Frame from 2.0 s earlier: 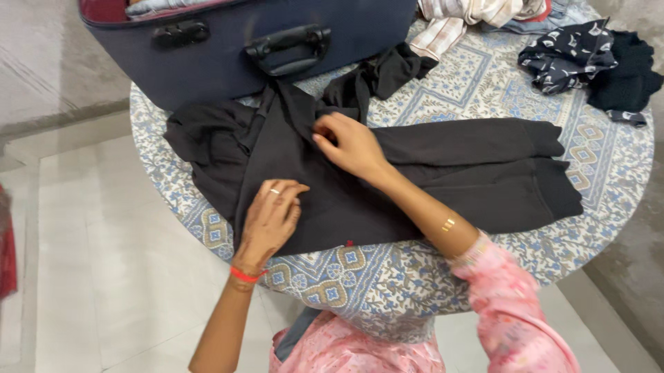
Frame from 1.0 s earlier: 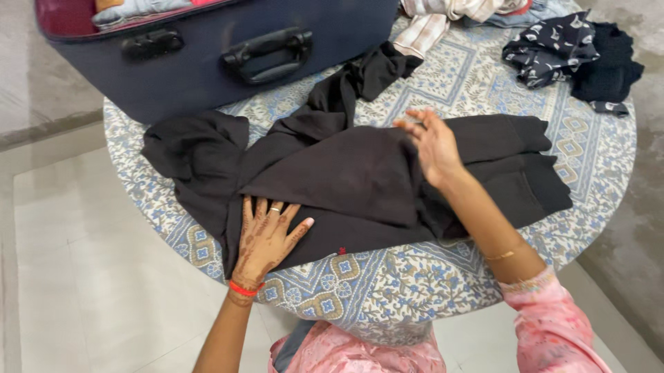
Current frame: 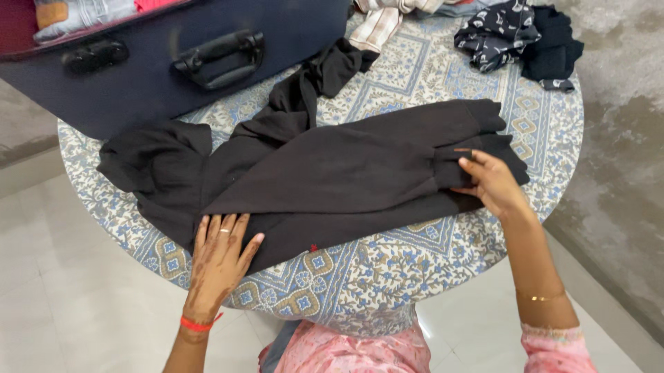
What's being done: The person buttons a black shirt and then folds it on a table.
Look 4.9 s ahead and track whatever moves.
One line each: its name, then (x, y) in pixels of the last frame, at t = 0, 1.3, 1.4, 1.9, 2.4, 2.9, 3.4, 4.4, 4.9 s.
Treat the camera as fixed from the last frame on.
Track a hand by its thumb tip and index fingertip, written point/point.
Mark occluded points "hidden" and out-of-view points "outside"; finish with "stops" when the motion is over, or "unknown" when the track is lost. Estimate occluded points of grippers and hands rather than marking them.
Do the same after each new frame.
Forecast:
black hooded shirt: (316, 181) (316, 186) (317, 185) (310, 186) (321, 173) (313, 161) (315, 164) (323, 174) (321, 172)
left hand: (258, 235)/(241, 208) (218, 241)/(215, 210) (208, 236)/(208, 214) (225, 198)/(233, 185) (286, 177)/(282, 145) (231, 128)/(231, 132) (249, 136)/(244, 132) (218, 149)/(216, 127) (240, 149)/(240, 127)
right hand: (464, 157)/(456, 152) (459, 157)/(469, 153) (461, 158)/(471, 153) (377, 128)/(383, 122) (294, 81)/(294, 67) (296, 22)/outside (288, 43)/(288, 21) (336, 108)/(341, 109) (351, 104)/(356, 89)

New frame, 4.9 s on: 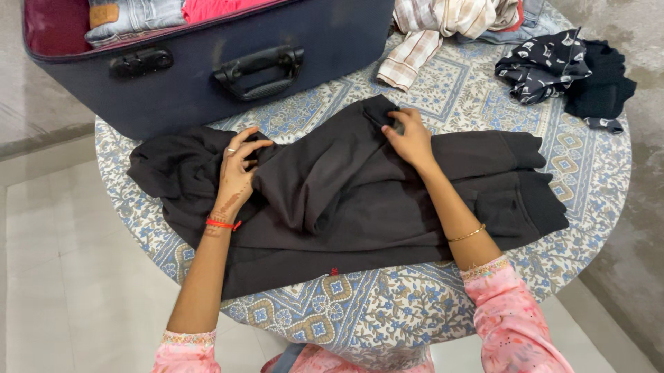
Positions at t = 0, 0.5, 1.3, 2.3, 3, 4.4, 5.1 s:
left hand: (269, 165)/(271, 144) (274, 175)/(279, 154) (271, 176)/(277, 166) (270, 167)/(266, 163) (269, 159)/(265, 142) (170, 152)/(138, 163) (77, 179)/(93, 165)
right hand: (384, 128)/(391, 113) (454, 90)/(456, 69) (435, 124)/(439, 118) (541, 142)/(539, 135) (519, 146)/(530, 137) (350, 204)/(340, 174) (348, 202)/(338, 172)

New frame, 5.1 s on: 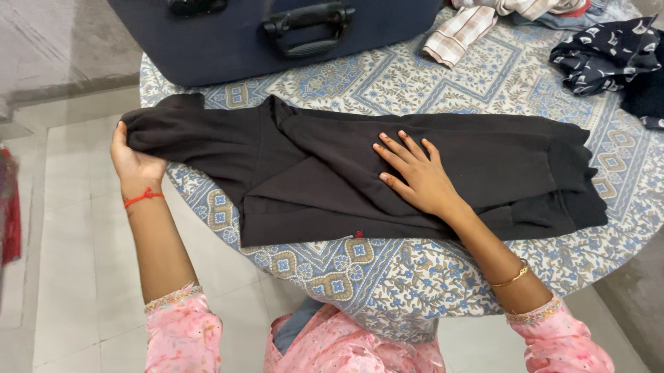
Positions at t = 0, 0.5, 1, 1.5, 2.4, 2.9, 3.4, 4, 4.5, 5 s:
black hooded shirt: (373, 174) (377, 171) (371, 170) (379, 174) (403, 169) (419, 173) (415, 177) (419, 174) (424, 171) (436, 179)
left hand: (121, 123)/(137, 111) (115, 113)/(134, 103) (87, 99)/(115, 82) (121, 118)/(133, 116) (346, 167)/(335, 161) (353, 227)/(353, 207) (341, 229)/(343, 220) (269, 206)/(242, 166) (275, 194)/(254, 155) (316, 194)/(322, 173)
right hand: (382, 177)/(376, 146) (275, 158)/(270, 151) (216, 147)/(216, 138) (221, 176)/(207, 155) (356, 90)/(321, 99) (372, 145)/(365, 139) (387, 121)/(380, 115) (340, 124)/(345, 101) (372, 155)/(385, 132) (450, 136)/(449, 124)

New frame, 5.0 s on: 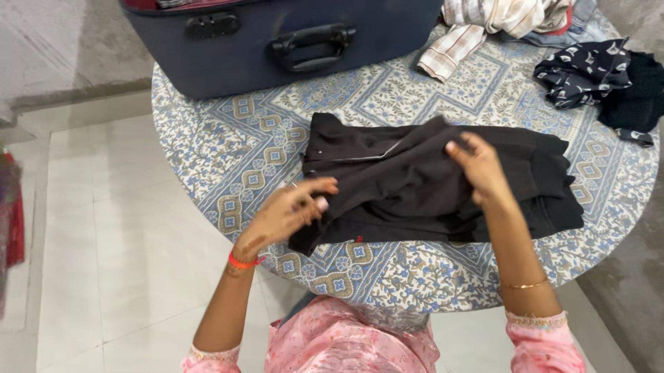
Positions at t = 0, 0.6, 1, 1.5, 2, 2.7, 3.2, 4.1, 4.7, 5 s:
left hand: (324, 200)/(329, 180) (360, 179)/(356, 160) (363, 162)/(357, 159) (372, 161)/(375, 143) (387, 160)/(397, 146) (429, 137)/(437, 133) (432, 163)/(434, 155) (453, 146)/(452, 136) (447, 145)/(442, 137) (397, 158)/(400, 139)
right hand: (448, 144)/(447, 132) (443, 199)/(457, 143) (450, 182)/(461, 152) (465, 169)/(462, 142) (457, 191)/(456, 190) (479, 189)/(472, 187) (461, 213)/(456, 204) (455, 219)/(459, 216) (412, 201)/(420, 165) (436, 184)/(443, 156)

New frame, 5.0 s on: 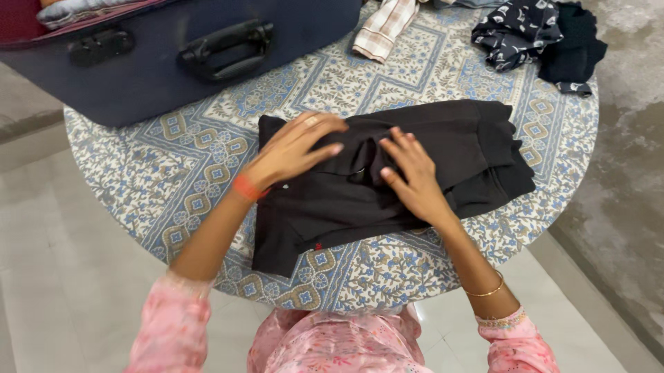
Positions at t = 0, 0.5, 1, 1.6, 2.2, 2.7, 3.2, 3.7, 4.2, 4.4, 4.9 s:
black hooded shirt: (384, 176) (380, 176) (384, 176) (386, 171) (387, 166) (383, 165) (386, 168) (387, 165) (382, 160) (381, 161) (376, 165)
left hand: (336, 153)/(337, 132) (279, 282)/(270, 231) (276, 106)/(285, 112) (267, 124)/(278, 127) (268, 120)/(275, 122) (257, 95)/(259, 74) (259, 114)/(268, 114) (262, 96)/(265, 89) (258, 110)/(259, 92) (280, 144)/(284, 119) (297, 163)/(299, 133)
right hand: (383, 172)/(385, 141) (389, 159)/(402, 121) (401, 159)/(400, 128) (407, 151)/(411, 131) (308, 252)/(296, 236) (318, 261)/(315, 254) (316, 262)/(308, 252) (318, 266)/(306, 256) (296, 255)/(284, 236) (297, 245)/(268, 230) (339, 204)/(319, 202)

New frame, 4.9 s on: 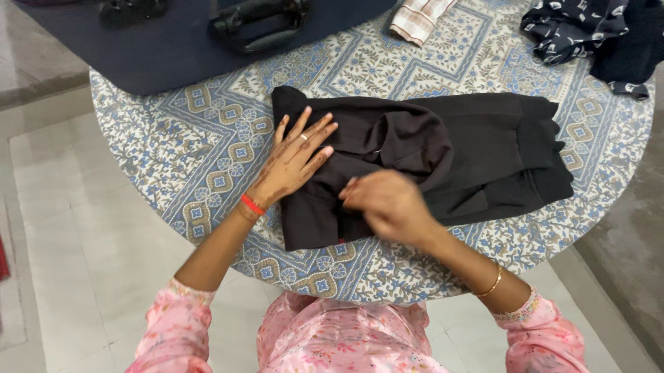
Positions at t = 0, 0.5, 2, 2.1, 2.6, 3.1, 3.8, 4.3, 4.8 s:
black hooded shirt: (415, 166) (414, 169) (448, 152) (460, 148) (486, 146) (487, 151) (499, 156) (498, 150) (496, 159)
left hand: (329, 156)/(333, 125) (343, 199)/(342, 153) (403, 97)/(381, 49) (453, 77)/(429, 30) (572, 104)/(548, 73) (564, 119)/(548, 86) (567, 133)/(582, 102) (505, 139)/(509, 101) (491, 142)/(496, 115)
right hand: (372, 204)/(351, 201) (383, 187)/(391, 140) (436, 134)/(415, 114) (445, 130)/(418, 114) (461, 155)/(434, 142) (512, 222)/(501, 207) (567, 201)/(597, 215) (562, 185)/(602, 170) (463, 95)/(467, 88)

